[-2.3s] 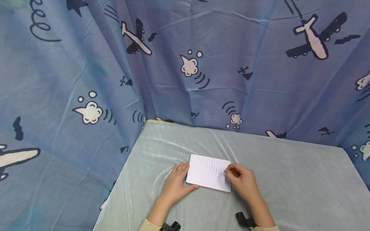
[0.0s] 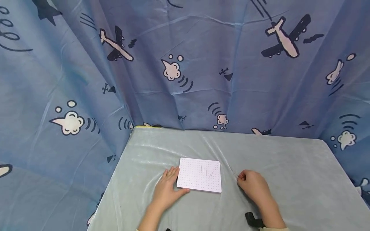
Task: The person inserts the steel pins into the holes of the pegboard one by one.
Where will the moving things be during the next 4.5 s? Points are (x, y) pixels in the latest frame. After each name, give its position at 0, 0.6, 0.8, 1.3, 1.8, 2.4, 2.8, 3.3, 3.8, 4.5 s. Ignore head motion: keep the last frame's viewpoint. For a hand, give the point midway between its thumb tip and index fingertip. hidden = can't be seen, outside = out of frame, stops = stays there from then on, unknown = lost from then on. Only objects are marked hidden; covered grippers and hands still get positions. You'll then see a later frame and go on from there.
thin steel pin: hidden hidden (238, 179) (235, 175) (221, 171) (214, 171) stops
right hand: (246, 180) (247, 179) (246, 178) (242, 174) (230, 170) (223, 170) (221, 171) (220, 171) (220, 172) (246, 164)

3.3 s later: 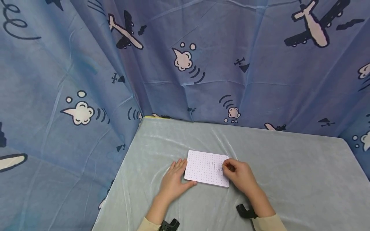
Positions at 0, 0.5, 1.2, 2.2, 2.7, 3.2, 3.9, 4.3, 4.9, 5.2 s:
thin steel pin: hidden hidden hidden hidden hidden hidden (247, 176) (249, 174) (249, 167) (239, 162)
right hand: (230, 167) (230, 168) (257, 162) (256, 177) (257, 179) (258, 179) (258, 179) (256, 172) (256, 166) (246, 163)

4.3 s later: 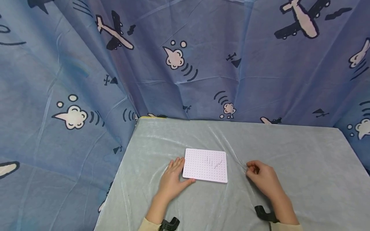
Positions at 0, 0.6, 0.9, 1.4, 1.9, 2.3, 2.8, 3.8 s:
thin steel pin: (246, 169) (246, 162) (236, 158) (223, 160) stops
right hand: (253, 167) (252, 160) (243, 158) (231, 160) (230, 160) (229, 162) (230, 162) (250, 165)

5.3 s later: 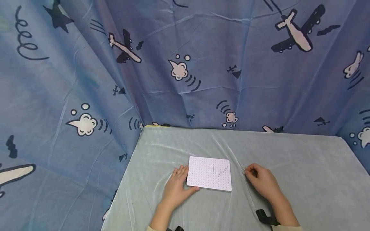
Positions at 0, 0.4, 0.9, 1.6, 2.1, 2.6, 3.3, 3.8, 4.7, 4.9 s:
thin steel pin: (244, 171) (240, 169) (227, 171) stops
right hand: (251, 171) (247, 169) (236, 170) (233, 171) (232, 171) (233, 171) (247, 167) (252, 168) stops

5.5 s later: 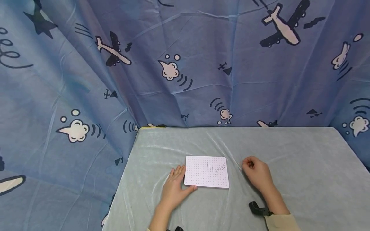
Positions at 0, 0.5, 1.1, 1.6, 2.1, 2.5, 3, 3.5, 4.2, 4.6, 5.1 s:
thin steel pin: (242, 165) (236, 168) (226, 169) (223, 171) stops
right hand: (250, 163) (244, 167) (234, 170) (230, 171) (229, 172) (229, 171) (233, 169) (244, 164) (247, 163) stops

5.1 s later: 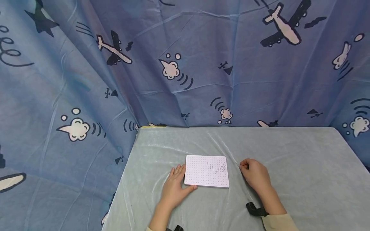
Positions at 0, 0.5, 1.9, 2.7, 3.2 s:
thin steel pin: hidden (241, 166) (225, 170) stops
right hand: (247, 166) (248, 165) (232, 172) stops

